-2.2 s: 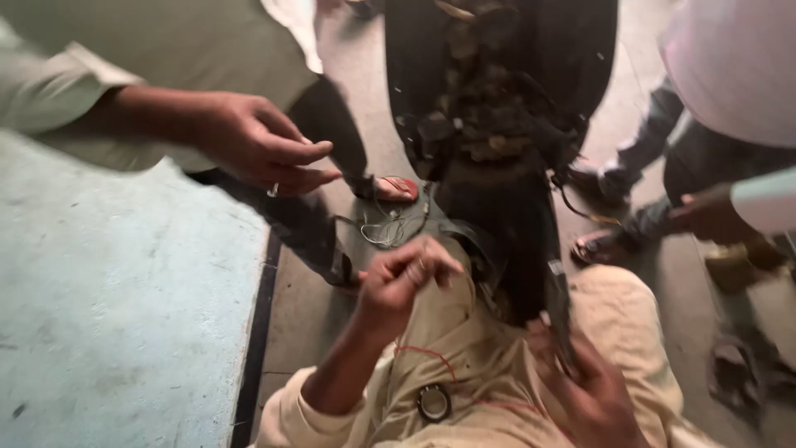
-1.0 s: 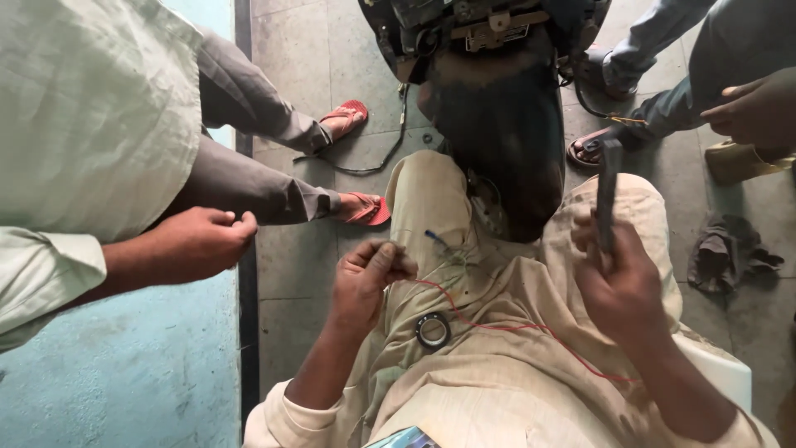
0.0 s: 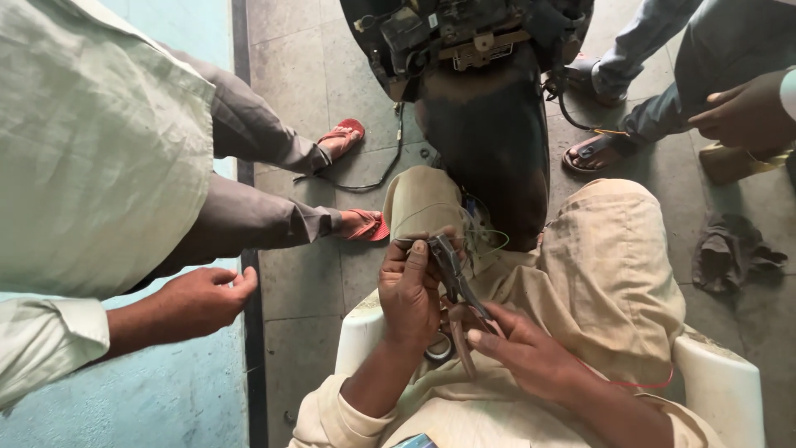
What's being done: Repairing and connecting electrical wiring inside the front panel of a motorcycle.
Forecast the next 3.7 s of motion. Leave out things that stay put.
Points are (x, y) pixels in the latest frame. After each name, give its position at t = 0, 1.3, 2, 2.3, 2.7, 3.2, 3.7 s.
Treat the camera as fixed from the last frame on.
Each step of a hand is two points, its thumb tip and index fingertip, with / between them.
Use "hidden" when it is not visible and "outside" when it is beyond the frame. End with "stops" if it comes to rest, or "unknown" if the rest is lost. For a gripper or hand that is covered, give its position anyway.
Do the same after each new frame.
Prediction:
metal wire stripper pliers: (458, 289) (490, 283) (560, 347) (536, 310) (524, 304) (511, 308) (510, 309)
tangle of thin grey and green wires: (463, 227) (479, 231) (538, 289) (499, 264) (497, 247) (496, 242) (489, 244)
left hand: (422, 243)/(430, 237) (433, 262)/(426, 258) (421, 353)/(423, 354) (437, 307)/(445, 304) (462, 307)/(474, 303) (486, 309)/(484, 305) (481, 300)/(473, 289)
right hand: (475, 335)/(455, 310) (492, 319)/(486, 298) (575, 356)/(577, 339) (541, 356)/(530, 344) (526, 355)/(509, 336) (511, 367)/(496, 346) (508, 362)/(499, 350)

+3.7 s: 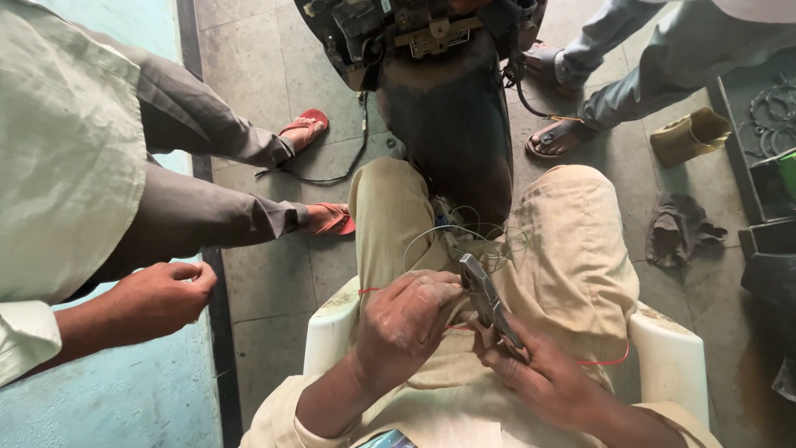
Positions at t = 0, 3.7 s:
metal wire stripper pliers: (489, 305) (508, 360)
tangle of thin grey and green wires: (466, 240) (521, 285)
right hand: (488, 357)/(479, 345) (504, 168)/(484, 158)

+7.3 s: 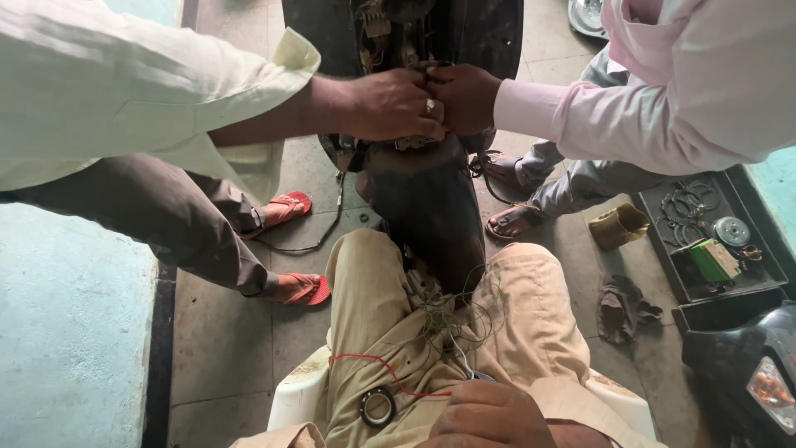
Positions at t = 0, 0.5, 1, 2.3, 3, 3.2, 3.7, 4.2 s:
tangle of thin grey and green wires: (454, 321) (448, 343) hidden (468, 308) (444, 306) (467, 301) (445, 319) (472, 306)
right hand: outside/(436, 443) (495, 434)/(497, 426) (432, 401)/(437, 364) (445, 334)/(454, 336) (394, 341)/(399, 335) (375, 331)/(393, 318) (444, 333)/(439, 330) (445, 354)/(440, 341)

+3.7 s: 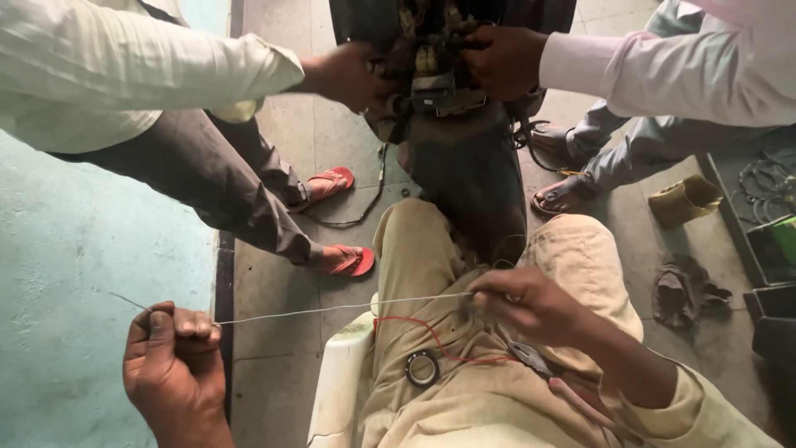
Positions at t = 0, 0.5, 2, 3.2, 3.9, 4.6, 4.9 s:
metal wire stripper pliers: (540, 367) hidden (469, 316) (480, 301) (464, 290) (469, 284) (479, 302)
tangle of thin grey and green wires: (479, 289) (506, 272) (478, 272) (489, 261) (479, 259) (485, 257) (489, 254)
left hand: (171, 309)/(185, 309) (455, 318)/(453, 292) (436, 270)/(437, 266) (433, 260)/(437, 262) (438, 268)/(436, 260) (446, 272)/(440, 272) (445, 305)/(441, 308)
right hand: (477, 303)/(472, 301) (478, 318)/(474, 305) (477, 368)/(456, 350) (499, 351)/(490, 320) (467, 327)/(456, 318) (468, 320)/(469, 304) (490, 322)/(498, 297)

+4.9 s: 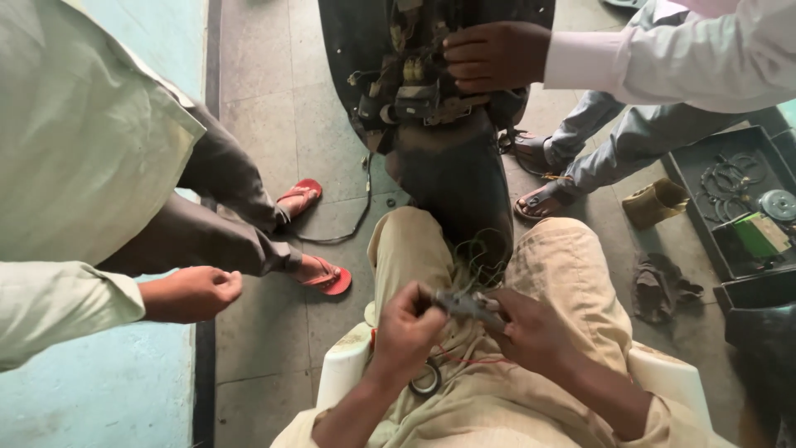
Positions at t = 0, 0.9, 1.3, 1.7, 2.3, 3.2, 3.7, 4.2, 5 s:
metal wire stripper pliers: (473, 307) (543, 382) (515, 372) stops
tangle of thin grey and green wires: (480, 259) (524, 278) (510, 282) (516, 286) (502, 291) (492, 275) (492, 271) (544, 317) (512, 272)
left hand: (440, 313)/(437, 316) (378, 63)/(377, 76) (334, 103)/(337, 111) (368, 190)/(371, 195) (298, 235)/(304, 238) (371, 404)/(375, 401) unknown
right hand: (484, 326)/(490, 301) (505, 188)/(501, 198) (441, 116)/(435, 121) (520, 411)/(530, 367) (477, 143)/(474, 141) (462, 206)/(461, 201) (486, 405)/(475, 386) (456, 343)/(448, 318) (450, 318)/(464, 315)

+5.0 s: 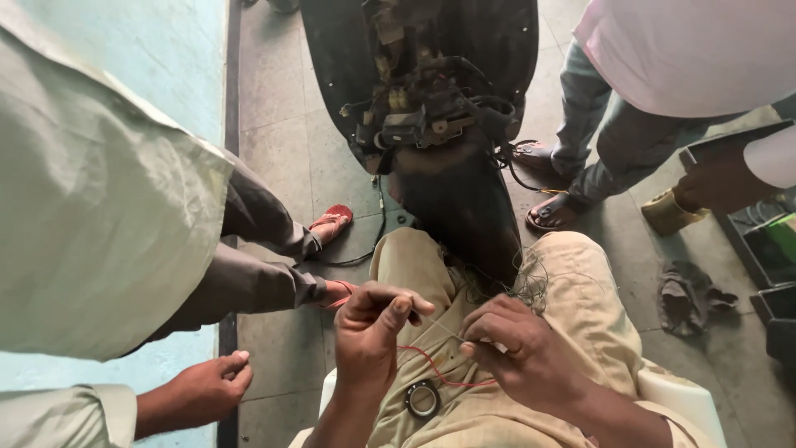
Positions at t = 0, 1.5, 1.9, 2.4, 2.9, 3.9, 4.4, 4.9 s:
tangle of thin grey and green wires: (522, 299) (509, 290) (490, 285) (485, 280) (473, 276) (480, 290) (496, 297) (514, 310)
left hand: (401, 301)/(406, 300) (379, 131)/(389, 123) (390, 132)/(387, 129) (395, 139)/(394, 128) (392, 142)/(389, 133) (397, 144)/(394, 133) (410, 207)/(408, 190) (371, 314)/(379, 306)
right hand: (461, 347)/(475, 343) (470, 207)/(466, 194) (482, 188)/(475, 177) (444, 149)/(445, 140) (447, 117)/(445, 109) (454, 115)/(455, 111) (554, 278)/(543, 282) (595, 347)/(583, 345)

